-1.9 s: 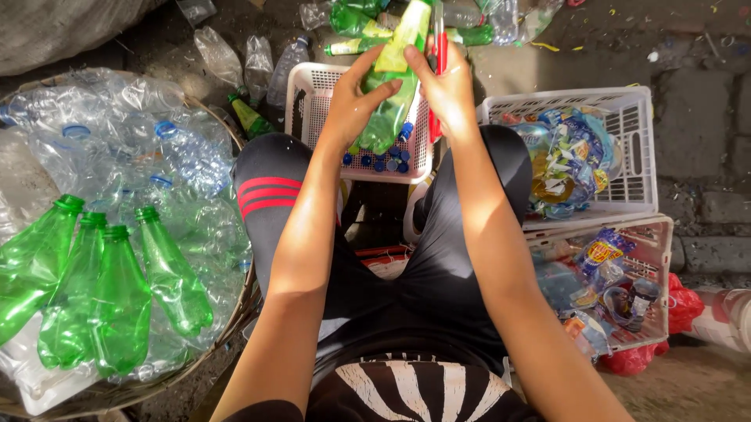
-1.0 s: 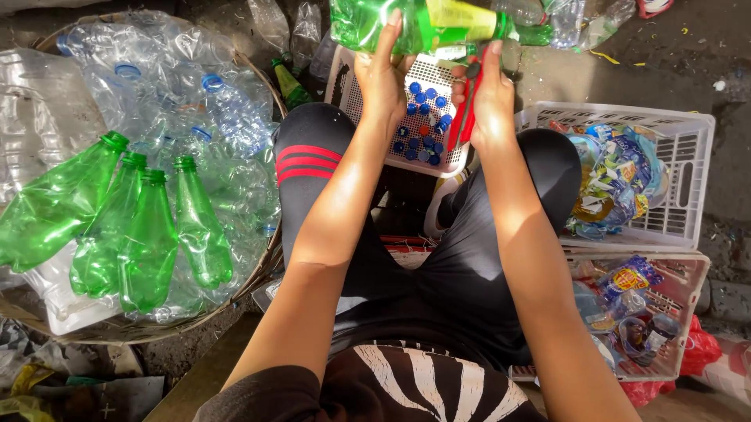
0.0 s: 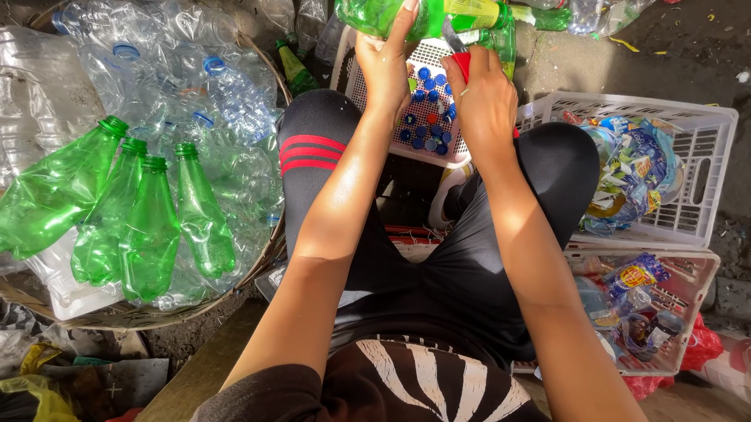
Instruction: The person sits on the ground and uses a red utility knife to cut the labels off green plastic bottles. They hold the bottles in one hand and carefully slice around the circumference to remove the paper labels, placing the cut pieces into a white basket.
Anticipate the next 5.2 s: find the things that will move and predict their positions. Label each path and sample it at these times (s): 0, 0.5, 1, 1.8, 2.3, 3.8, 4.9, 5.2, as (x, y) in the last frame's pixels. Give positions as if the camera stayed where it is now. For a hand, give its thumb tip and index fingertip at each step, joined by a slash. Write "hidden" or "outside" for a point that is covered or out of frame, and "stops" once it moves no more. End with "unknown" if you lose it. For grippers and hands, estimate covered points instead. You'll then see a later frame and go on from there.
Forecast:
green plastic bottle: (411, 14) (410, 19) (413, 22) (414, 23) (422, 28) (427, 33) (392, 44) (388, 41)
red utility knife: (462, 64) (456, 60) (460, 57) (498, 40) (477, 48) (482, 78) (444, 105) (438, 115)
yellow-green bottle label with white backing: (472, 12) (468, 14) (468, 18) (465, 21) hidden (455, 52) (414, 68) (410, 66)
left hand: (405, 15)/(401, 13) (407, 18)/(400, 18) (415, 19)/(408, 20) (417, 17)/(404, 16) (446, 32)/(427, 33) (453, 22)/outside (377, 6)/(376, 16) (366, 3)/(361, 10)
right hand: (446, 62)/(471, 54) (441, 49)/(466, 59) (445, 45)/(466, 58) (460, 40)/(479, 25) (469, 48)/(482, 35) (454, 48)/(466, 49) (434, 76)/(434, 81) (431, 78)/(435, 82)

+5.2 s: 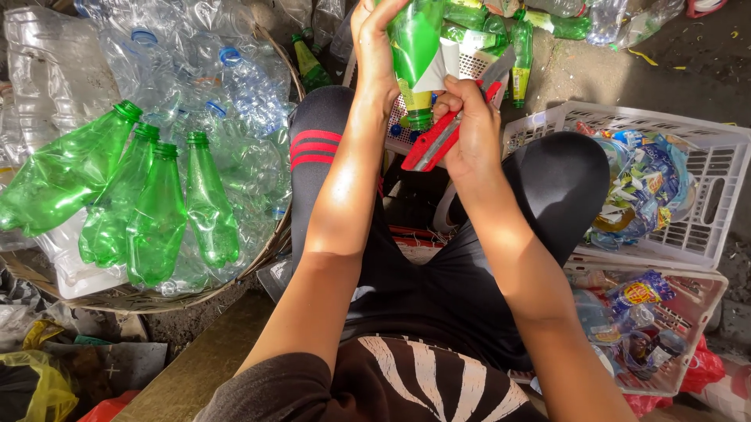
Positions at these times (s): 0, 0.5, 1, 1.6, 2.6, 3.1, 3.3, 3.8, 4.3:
green plastic bottle: (417, 41) (431, 46) (419, 46) (451, 41) (425, 48) (403, 43) (425, 45) (428, 45) (433, 51)
red utility knife: (460, 120) (487, 88) (475, 83) (503, 80) (448, 126) (470, 95) (479, 95) (480, 96) (482, 117)
yellow-green bottle label with white backing: (437, 68) (459, 70) (446, 83) (471, 71) (453, 75) (432, 55) (457, 60) (450, 61) (457, 71)
left hand: (399, 2)/(393, 8) (421, 12)/outside (390, 4)/(412, 4) (468, 18)/outside (413, 3)/(430, 12) outside (411, 7)/outside (408, 0)/outside (414, 5)/outside
right hand: (456, 82)/(460, 86) (459, 67)/(471, 77) (452, 70)/(459, 68) (483, 52)/(482, 59) (454, 90)/(441, 90) (465, 77)/(454, 63) (445, 77)/(460, 66) (446, 75)/(469, 85) (493, 74)/(483, 72)

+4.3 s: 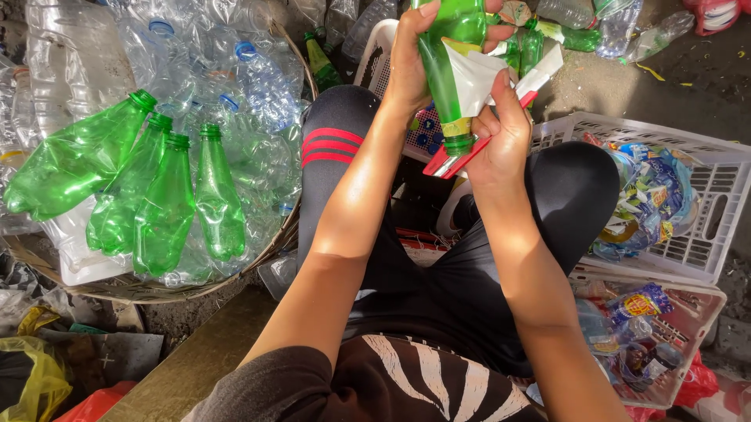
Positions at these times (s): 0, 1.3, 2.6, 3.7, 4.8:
green plastic bottle: (448, 56) (444, 51) (467, 46) (462, 18) (464, 85)
red utility knife: (493, 123) (507, 92) (692, 162) (532, 104) (517, 77)
yellow-green bottle label with white backing: (473, 76) (478, 79) (745, 120) (668, 222) (668, 222)
left hand: (432, 10)/(487, 4) (435, 36)/(446, 8) (424, 13)/(454, 4) (487, 29)/outside (491, 33)/(472, 24)
right hand: (506, 81)/(496, 78) (487, 72)/(492, 73) outside/(749, 130) (558, 51)/(534, 56) (501, 79)/(520, 48)

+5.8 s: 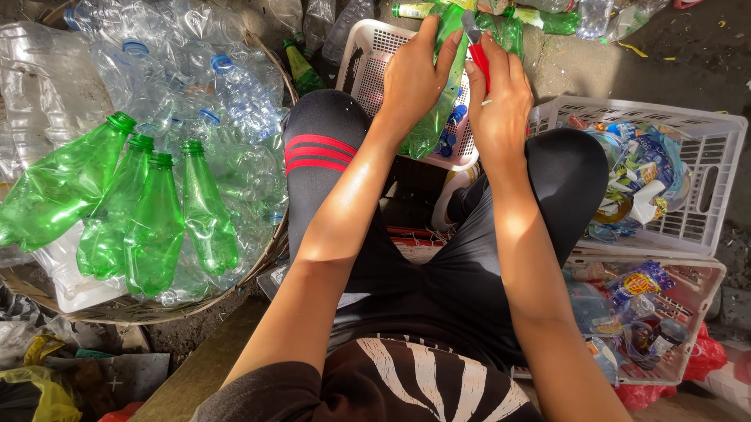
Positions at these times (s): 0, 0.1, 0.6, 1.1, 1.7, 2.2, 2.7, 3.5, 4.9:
green plastic bottle: (438, 84) (440, 85) (446, 85) (440, 82) (447, 79) (449, 81) (449, 80) (444, 108) (462, 82)
red utility knife: (480, 61) (481, 61) (485, 55) (501, 61) (493, 66) (492, 61) (505, 40) (529, 59) (692, 159)
left hand: (458, 38)/(437, 34) (459, 39)/(439, 35) (461, 42)/(438, 45) (455, 39)/(436, 39) (463, 45)/(441, 37) (465, 42)/(441, 33) (458, 38)/(444, 38) (477, 78)/(467, 64) (473, 45)/(483, 13)
right hand: (470, 64)/(484, 37) (471, 62)/(485, 36) (476, 51)/(490, 27) (486, 61)/(499, 37) (480, 64)/(494, 38) (478, 54)/(494, 32) (501, 46)/(500, 28) (499, 66)/(502, 39) (672, 171)/(677, 181)

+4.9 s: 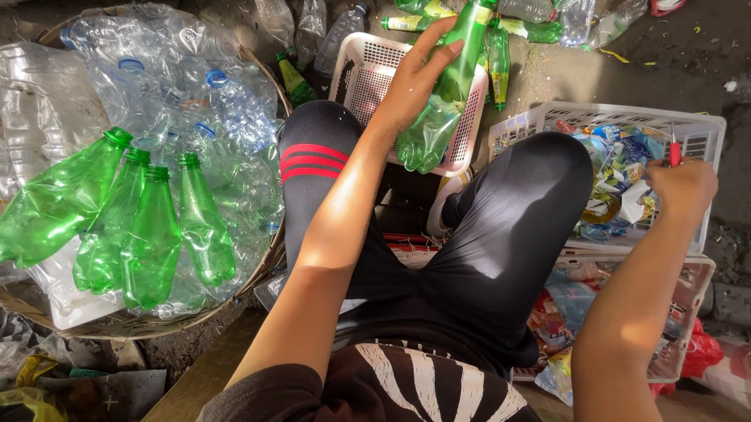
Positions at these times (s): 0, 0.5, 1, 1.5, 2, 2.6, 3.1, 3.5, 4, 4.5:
green plastic bottle: (446, 88) (439, 83) (436, 85) (437, 81) (439, 82) (438, 82) (439, 84) (441, 85) (430, 85) (442, 87)
red utility knife: (675, 155) (559, 71) (483, 58) (478, 55) (468, 49) (463, 44) (469, 70) (474, 89) (514, 72) (484, 54)
left hand: (454, 52)/(462, 23) (443, 36)/(450, 30) (447, 41)/(440, 27) (446, 42)/(431, 25) (445, 44)/(429, 29) (442, 44)/(424, 30) (446, 45)/(431, 33) (444, 39)/(453, 40) (424, 28)/(450, 47) (439, 40)/(458, 43)
right hand: (656, 167)/(662, 176) (560, 65)/(560, 35) (469, 50)/(475, 27) (466, 46)/(476, 20) (459, 47)/(472, 20) (454, 46)/(468, 7) (463, 43)/(461, 17) (488, 33)/(483, 9) (539, 23)/outside (482, 46)/(481, 15)

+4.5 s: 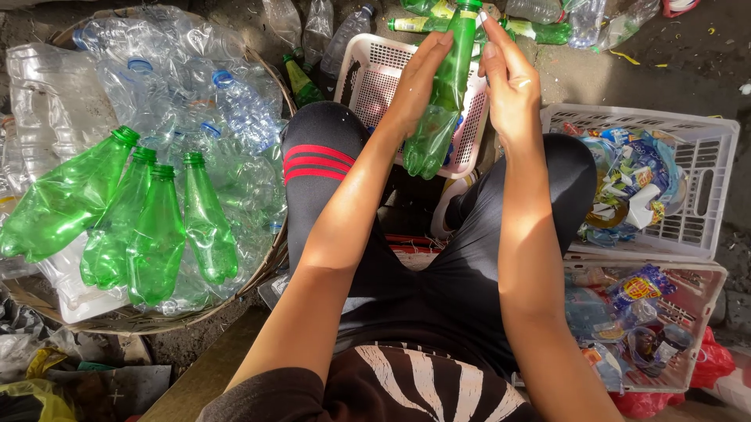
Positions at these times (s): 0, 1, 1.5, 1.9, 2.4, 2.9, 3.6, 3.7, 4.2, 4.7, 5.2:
green plastic bottle: (446, 91) (431, 95) (462, 103) (474, 113) (483, 105) (489, 107) (486, 103) (490, 103) (478, 102) (478, 102) (447, 91)
red utility knife: (488, 59) (583, 97) (657, 178) (616, 232) (584, 264) (581, 278) (586, 264) (580, 262) (573, 283) (678, 178) (509, 74)
small strip of neck label: hidden (617, 12) (686, 120) (627, 191) (580, 247) hidden hidden hidden hidden hidden hidden
left hand: (443, 44)/(462, 47) (439, 47)/(458, 77) (461, 63)/(489, 80) (485, 76)/(492, 86) (495, 64)/(506, 65) (497, 68)/(516, 67) (495, 64)/(514, 61) (495, 63)/(517, 60) (478, 62)/(496, 65) (497, 66)/(511, 56) (476, 57)/(469, 55)
right hand: (486, 50)/(485, 19) (628, 33)/outside (695, 128)/(720, 114) (605, 233)/(631, 233) (579, 270)/(587, 271) (594, 253)/(583, 262) (597, 266)/(594, 279) (587, 266)/(579, 280) (586, 257)/(570, 278) (679, 174)/(701, 145) (502, 77)/(510, 40)

